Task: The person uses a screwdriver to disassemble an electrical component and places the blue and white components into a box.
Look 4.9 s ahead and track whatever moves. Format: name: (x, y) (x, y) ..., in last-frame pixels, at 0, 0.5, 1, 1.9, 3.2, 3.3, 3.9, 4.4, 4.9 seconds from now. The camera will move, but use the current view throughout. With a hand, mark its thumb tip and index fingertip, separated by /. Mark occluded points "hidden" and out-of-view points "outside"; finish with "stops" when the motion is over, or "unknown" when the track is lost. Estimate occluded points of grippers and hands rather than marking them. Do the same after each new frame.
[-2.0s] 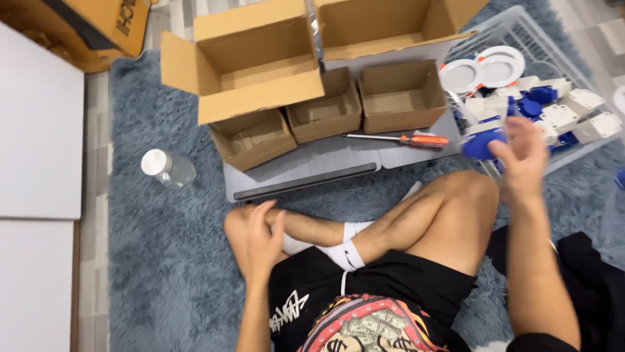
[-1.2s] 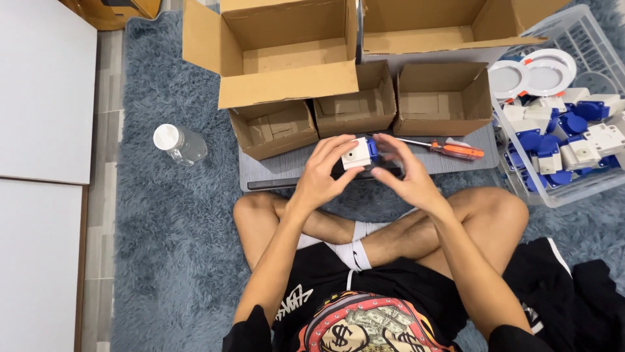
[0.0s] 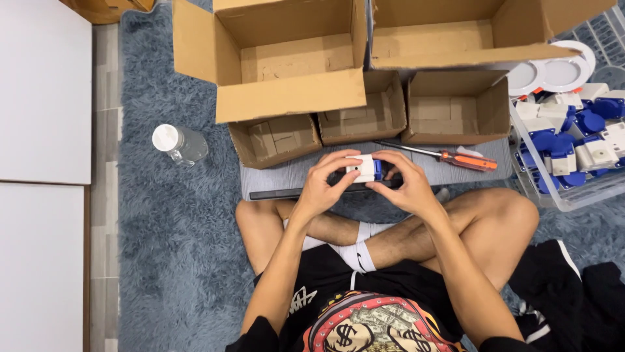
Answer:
blue and white socket: (363, 168) (364, 173) (361, 176) (361, 176) (370, 181) stops
left hand: (357, 173)/(361, 163) (359, 173)/(363, 162) (354, 196)/(338, 158) (349, 192)/(338, 178) (368, 177)/(368, 166) (373, 179)/(368, 165) (376, 188)/(373, 168) (369, 185)/(375, 169) (362, 155)/(364, 153)
right hand: (370, 184)/(373, 156) (371, 183)/(374, 156) (378, 191)/(385, 178) (381, 200)/(388, 189) (367, 192)/(372, 161) stops

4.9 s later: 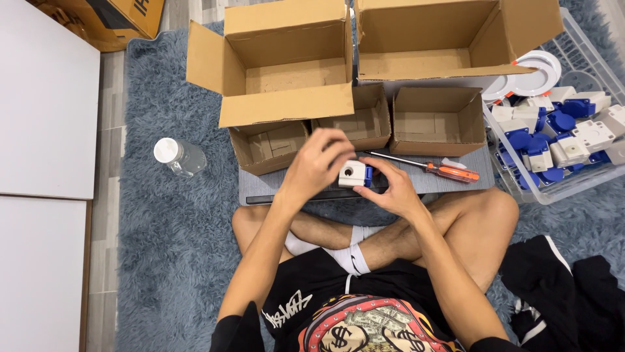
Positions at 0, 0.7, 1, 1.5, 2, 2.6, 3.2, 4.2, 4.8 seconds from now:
orange-handled screwdriver: (425, 165) (425, 161) (430, 167) (441, 186) (432, 187) stops
left hand: (350, 153)/(352, 150) (371, 185)/(365, 163) (366, 181)/(360, 162) stops
right hand: (357, 188)/(361, 158) (440, 177)/(444, 161) (450, 179)/(455, 169) (478, 194)/(481, 188) (467, 193)/(468, 188) (456, 205)/(464, 193) (463, 196)/(464, 191) (456, 195)/(455, 186) (459, 205)/(469, 189)

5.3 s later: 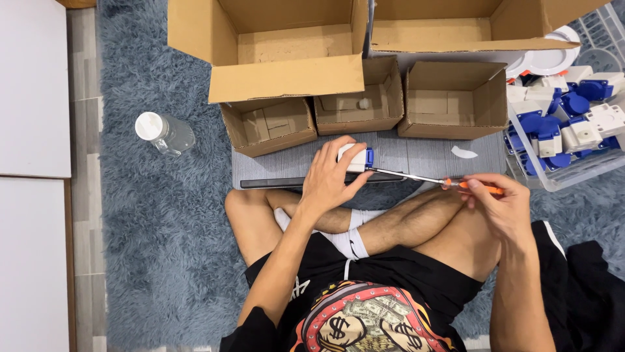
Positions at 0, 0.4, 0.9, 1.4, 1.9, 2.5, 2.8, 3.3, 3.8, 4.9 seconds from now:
blue and white socket: (355, 157) (356, 157) (356, 157) (356, 157) (355, 157) (354, 156) (354, 155) (355, 154) (356, 160) (367, 153)
orange-handled screwdriver: (439, 182) (443, 179) (442, 181) (441, 183) (440, 181) (439, 181) (441, 180) (444, 176) (459, 167) (460, 171)
small metal screw: hidden hidden hidden hidden hidden hidden hidden (369, 163) (291, 118) hidden
left hand: (370, 171)/(363, 145) (370, 171)/(363, 145) (370, 172)/(364, 144) (370, 171)/(364, 144) (365, 171)/(363, 145) (362, 170)/(359, 144) (363, 169)/(359, 143) (365, 164)/(369, 157) (291, 122)/(285, 119) (386, 167)/(376, 141)
right hand: (468, 181)/(466, 178) (466, 195)/(477, 177) (469, 192)/(473, 181) (469, 185)/(468, 181) (475, 175)/(464, 184) (471, 178)/(462, 179) (470, 189)/(471, 182) (478, 192)/(482, 185) (493, 191)/(499, 181) (507, 186)/(506, 178)

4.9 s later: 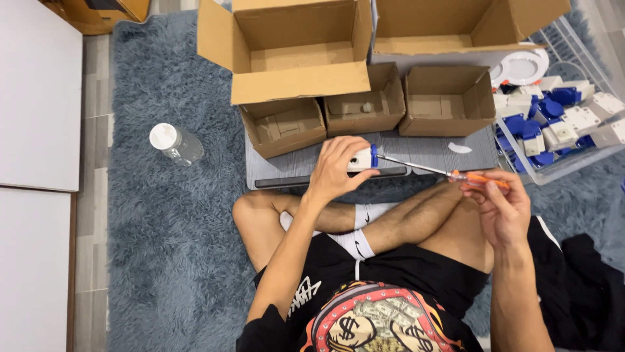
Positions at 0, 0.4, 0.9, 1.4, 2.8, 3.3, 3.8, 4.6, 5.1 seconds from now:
orange-handled screwdriver: (446, 173) (442, 173) (439, 173) (436, 172) stops
left hand: (379, 171)/(368, 147) (373, 169)/(366, 151) (375, 169)/(368, 143) (373, 171)/(368, 147) (373, 171)/(371, 148) (373, 172)/(370, 148) (373, 170)/(370, 147) (375, 170)/(372, 147) (393, 218)/(385, 197)
right hand: (489, 185)/(487, 177) (484, 182)/(482, 176) (481, 182)/(479, 176) (476, 177)/(474, 172) (474, 166)/(466, 174) (465, 171)/(458, 176) (460, 188)/(463, 176) (464, 180)/(457, 168) (461, 172)/(459, 174)

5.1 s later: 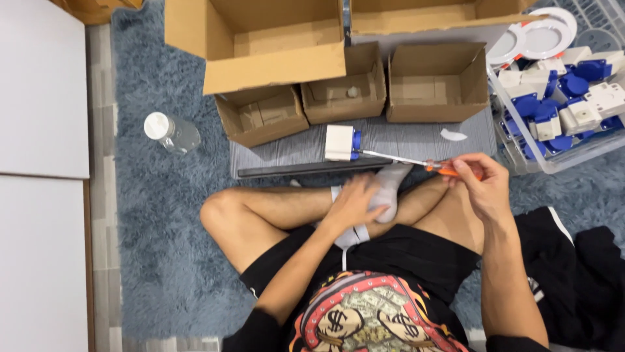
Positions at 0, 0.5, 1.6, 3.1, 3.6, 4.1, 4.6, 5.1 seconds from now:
left hand: (386, 208)/(380, 186) (395, 223)/(368, 216) (346, 162)/(332, 133) (348, 163)/(338, 133) stops
right hand: (455, 161)/(453, 163) (467, 160)/(458, 155) (454, 170)/(455, 163) (460, 158)/(456, 155) (453, 167)/(452, 158) (459, 149)/(445, 167) (450, 170)/(452, 157) (453, 163)/(453, 152)

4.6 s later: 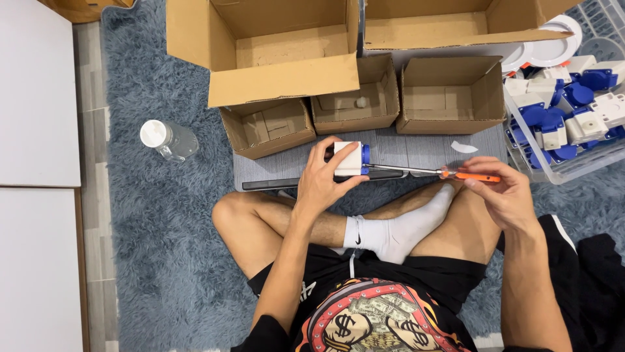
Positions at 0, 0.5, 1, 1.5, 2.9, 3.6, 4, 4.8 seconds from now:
blue and white socket: (352, 158) (352, 158) (351, 158) (352, 157) (350, 158) (349, 158) (349, 157) (338, 155)
right hand: (468, 183)/(471, 170) (471, 176)/(470, 165) (472, 170)/(466, 167) (472, 165)/(461, 169) (470, 170)/(469, 163) (467, 181)/(469, 168) (474, 180)/(476, 169) (467, 175)/(468, 166)

